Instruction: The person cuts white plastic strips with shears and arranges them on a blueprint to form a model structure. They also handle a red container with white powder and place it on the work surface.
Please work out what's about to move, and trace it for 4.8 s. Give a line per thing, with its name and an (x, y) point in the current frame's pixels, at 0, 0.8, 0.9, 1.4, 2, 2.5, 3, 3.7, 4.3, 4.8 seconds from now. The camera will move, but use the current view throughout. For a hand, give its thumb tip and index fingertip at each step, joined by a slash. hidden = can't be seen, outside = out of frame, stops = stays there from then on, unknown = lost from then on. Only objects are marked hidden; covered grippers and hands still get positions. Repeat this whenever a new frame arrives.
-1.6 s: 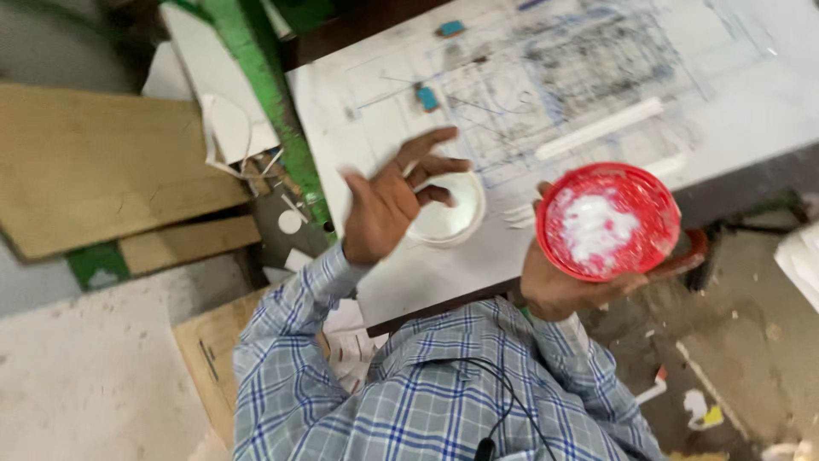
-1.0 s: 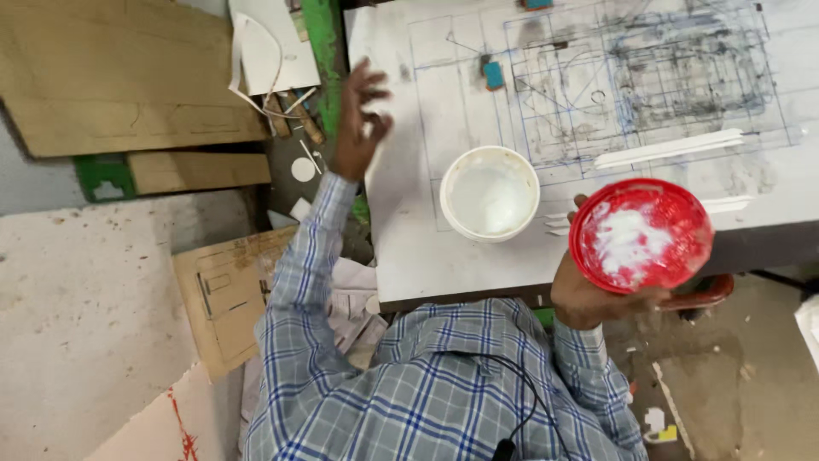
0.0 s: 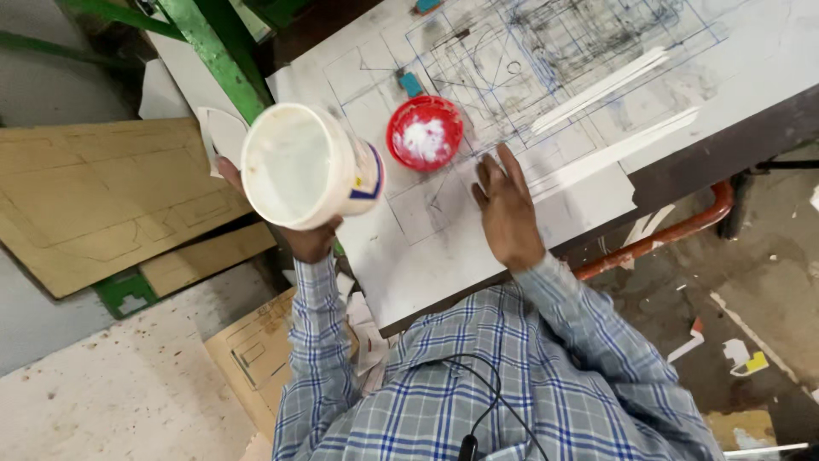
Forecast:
white plastic glue tub: (311, 168) outside outside outside outside outside hidden hidden hidden hidden
thin white strip: hidden hidden hidden hidden hidden hidden (555, 224) (526, 228) (501, 237) (504, 232)
left hand: (342, 214)/(227, 170) (504, 186)/(502, 108) (501, 178)/(502, 102) (515, 167)/(529, 109) (544, 194)/(572, 137) (513, 183)/(523, 130) (477, 232)/(478, 172) (402, 172)/(395, 145) (539, 228)/(542, 201) (530, 241)/(523, 216)
right hand: (499, 174)/(495, 144) outside outside (663, 397)/(686, 417) (616, 275)/(625, 265) (614, 257)/(614, 245) (601, 217)/(596, 195) (607, 201)/(596, 183) (586, 182)/(566, 164) (587, 180)/(567, 164)

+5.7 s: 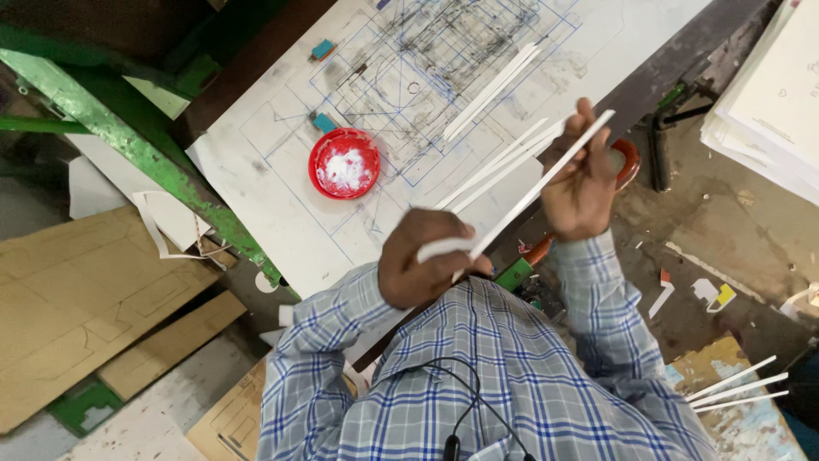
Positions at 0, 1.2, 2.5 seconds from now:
thin white strip: (514, 213) (478, 230) (361, 113)
left hand: (485, 261)/(470, 249) (504, 216)/(497, 191) (325, 116)/(275, 69)
right hand: (597, 130)/(578, 112) (511, 175)/(512, 167) (434, 134)/(435, 127)

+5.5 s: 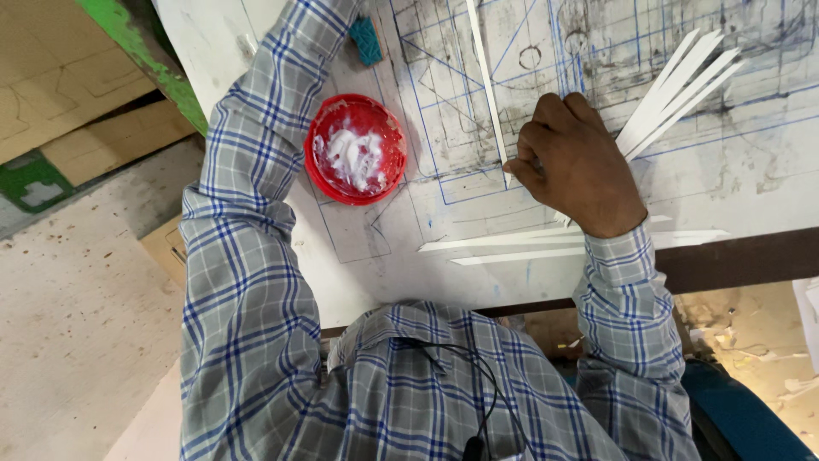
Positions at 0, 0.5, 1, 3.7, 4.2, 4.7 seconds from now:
thin white strip: (484, 67) (483, 52) (481, 45) (483, 47) (483, 54) (483, 60)
right hand: (511, 170)/(536, 162) (512, 168)/(537, 161) (512, 166)/(537, 159) (505, 161)/(537, 152) (506, 160)/(536, 150) (531, 113)/(563, 116)

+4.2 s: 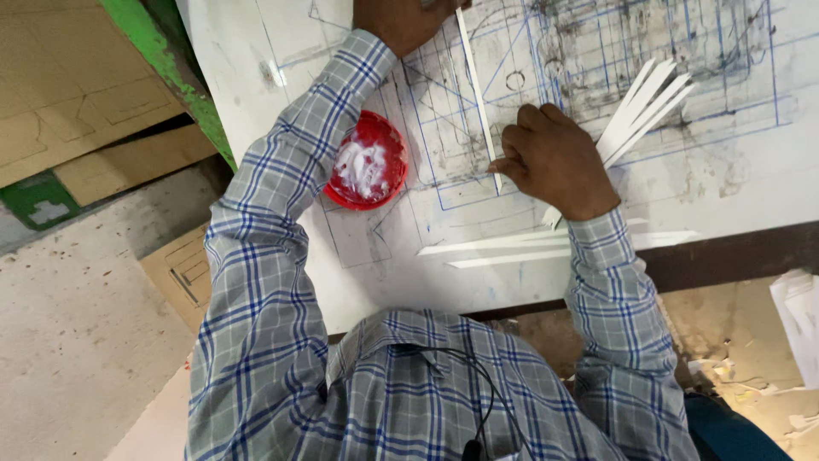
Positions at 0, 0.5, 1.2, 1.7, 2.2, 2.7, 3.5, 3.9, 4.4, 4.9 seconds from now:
thin white strip: (564, 252) (564, 252) (564, 252) (564, 252) (564, 252) (564, 252) (548, 264) (626, 360) (469, 277) (430, 301)
right hand: (495, 169)/(521, 158) (515, 128)/(544, 129) (518, 135)/(539, 130) (578, 181)/(588, 170) (597, 244)/(562, 214) (571, 233)/(590, 208) (492, 276)/(498, 275) (576, 362)/(599, 353) (518, 291)/(496, 261) (491, 286)/(473, 261)

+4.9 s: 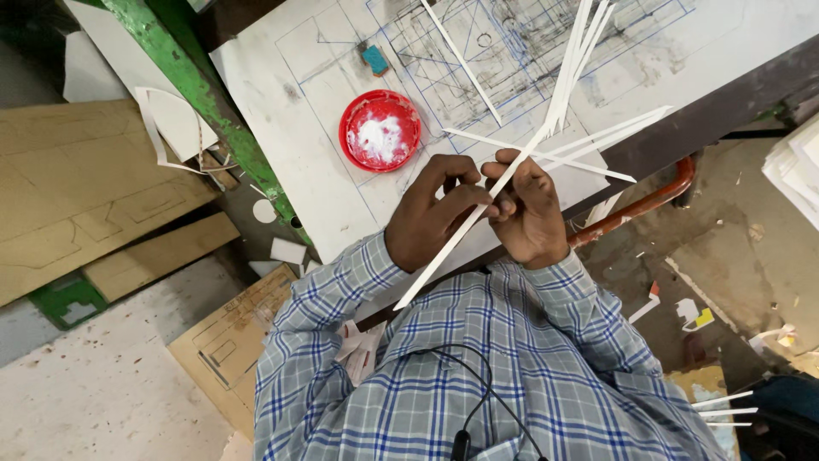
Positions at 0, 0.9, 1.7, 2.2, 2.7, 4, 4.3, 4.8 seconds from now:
thin white strip: (480, 209) (560, 147) (488, 188) (521, 164) (570, 116) (451, 85) (456, 90) (456, 96)
left hand: (488, 216)/(487, 199) (470, 185)/(451, 171) (503, 190)/(494, 165) (485, 216)/(475, 210) (452, 205)/(415, 184) (422, 23)/(422, 29) (426, 31)/(427, 39) (428, 35)/(427, 46)
right hand: (530, 168)/(507, 159) (545, 165)/(536, 148) (520, 139)/(522, 144) (565, 114)/(564, 119) (573, 102)/(576, 107) (530, 109)/(528, 96) (534, 107)/(527, 104) (538, 114)/(518, 112)

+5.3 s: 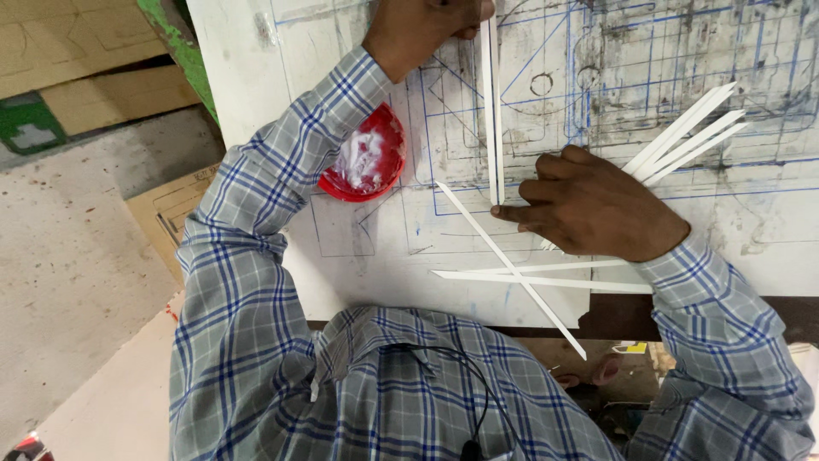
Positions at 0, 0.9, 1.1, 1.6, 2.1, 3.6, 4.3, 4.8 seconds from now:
thin white strip: (488, 92) (486, 80) (487, 77) (487, 75) (487, 78) (489, 88) stops
left hand: (482, 8)/(472, 14) (487, 22)/outside (486, 21)/outside (483, 18)/outside unknown
right hand: (527, 234)/(495, 210) (523, 234)/(494, 208) (524, 234)/(496, 207) (522, 232)/(500, 207) (526, 236)/(500, 210) (532, 213)/(507, 183) (590, 162)/(591, 120) (654, 388)/(672, 370)

